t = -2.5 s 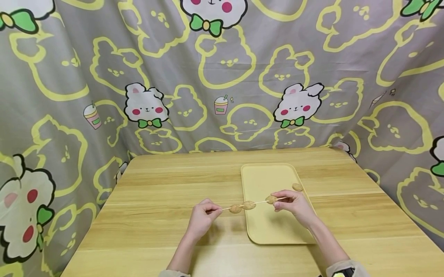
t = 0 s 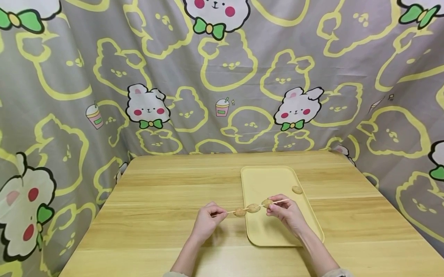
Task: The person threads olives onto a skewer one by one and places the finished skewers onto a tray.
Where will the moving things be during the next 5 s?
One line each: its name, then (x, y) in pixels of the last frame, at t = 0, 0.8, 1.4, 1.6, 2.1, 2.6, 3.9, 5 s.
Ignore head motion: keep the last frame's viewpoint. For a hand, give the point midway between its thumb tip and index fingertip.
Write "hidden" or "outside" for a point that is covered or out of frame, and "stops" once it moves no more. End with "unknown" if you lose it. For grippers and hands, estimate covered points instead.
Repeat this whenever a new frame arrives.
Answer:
wooden skewer with olives: (247, 210) (247, 209) (246, 207) (245, 206) (243, 205) (240, 205) (239, 207) (235, 204)
yellow-brown olive: (267, 203) (266, 203) (268, 201) (266, 200) (262, 198) (259, 198) (258, 199) (254, 198)
yellow-brown olive: (297, 190) (297, 190) (297, 190) (297, 190) (297, 190) (297, 191) (295, 189) (283, 192)
left hand: (227, 216) (229, 216) (227, 213) (227, 212) (224, 212) (221, 213) (220, 214) (217, 212)
right hand: (271, 206) (270, 205) (278, 201) (287, 197) (300, 186) (301, 186) (297, 187) (286, 190)

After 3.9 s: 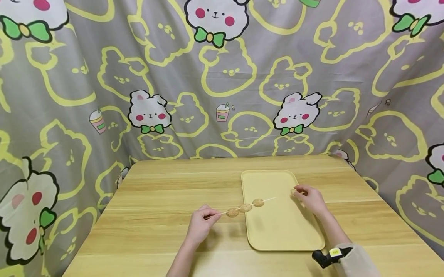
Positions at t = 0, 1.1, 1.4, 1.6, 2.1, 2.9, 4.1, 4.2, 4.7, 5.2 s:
yellow-brown olive: (295, 192) (283, 195) (278, 195) (276, 196) (274, 197) (271, 199) (267, 199) stops
right hand: (297, 191) (286, 193) (279, 195) (278, 198) (277, 198) (274, 200) stops

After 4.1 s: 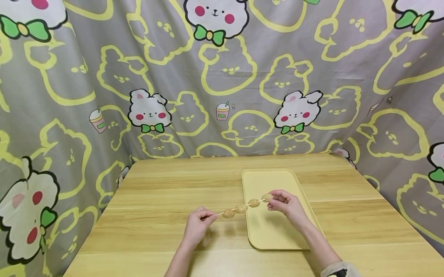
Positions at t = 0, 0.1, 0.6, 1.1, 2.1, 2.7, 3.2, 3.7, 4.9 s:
wooden skewer with olives: (235, 211) (235, 211) (237, 210) (239, 212) (248, 214) (257, 218) (261, 216) (259, 204) (272, 202)
yellow-brown olive: (254, 203) (254, 203) (255, 203) (257, 202) (263, 202) (267, 199) (268, 195) (264, 185) (269, 187)
yellow-brown olive: (267, 198) (267, 198) (267, 198) (268, 198) (273, 194) (273, 188) (273, 184) (266, 175) (267, 179)
left hand: (217, 219) (217, 219) (219, 219) (221, 220) (231, 229) (246, 243) (253, 241) (255, 229) (279, 222)
right hand: (270, 200) (269, 200) (270, 200) (271, 199) (276, 195) (275, 189) (279, 188) (301, 194) (321, 225)

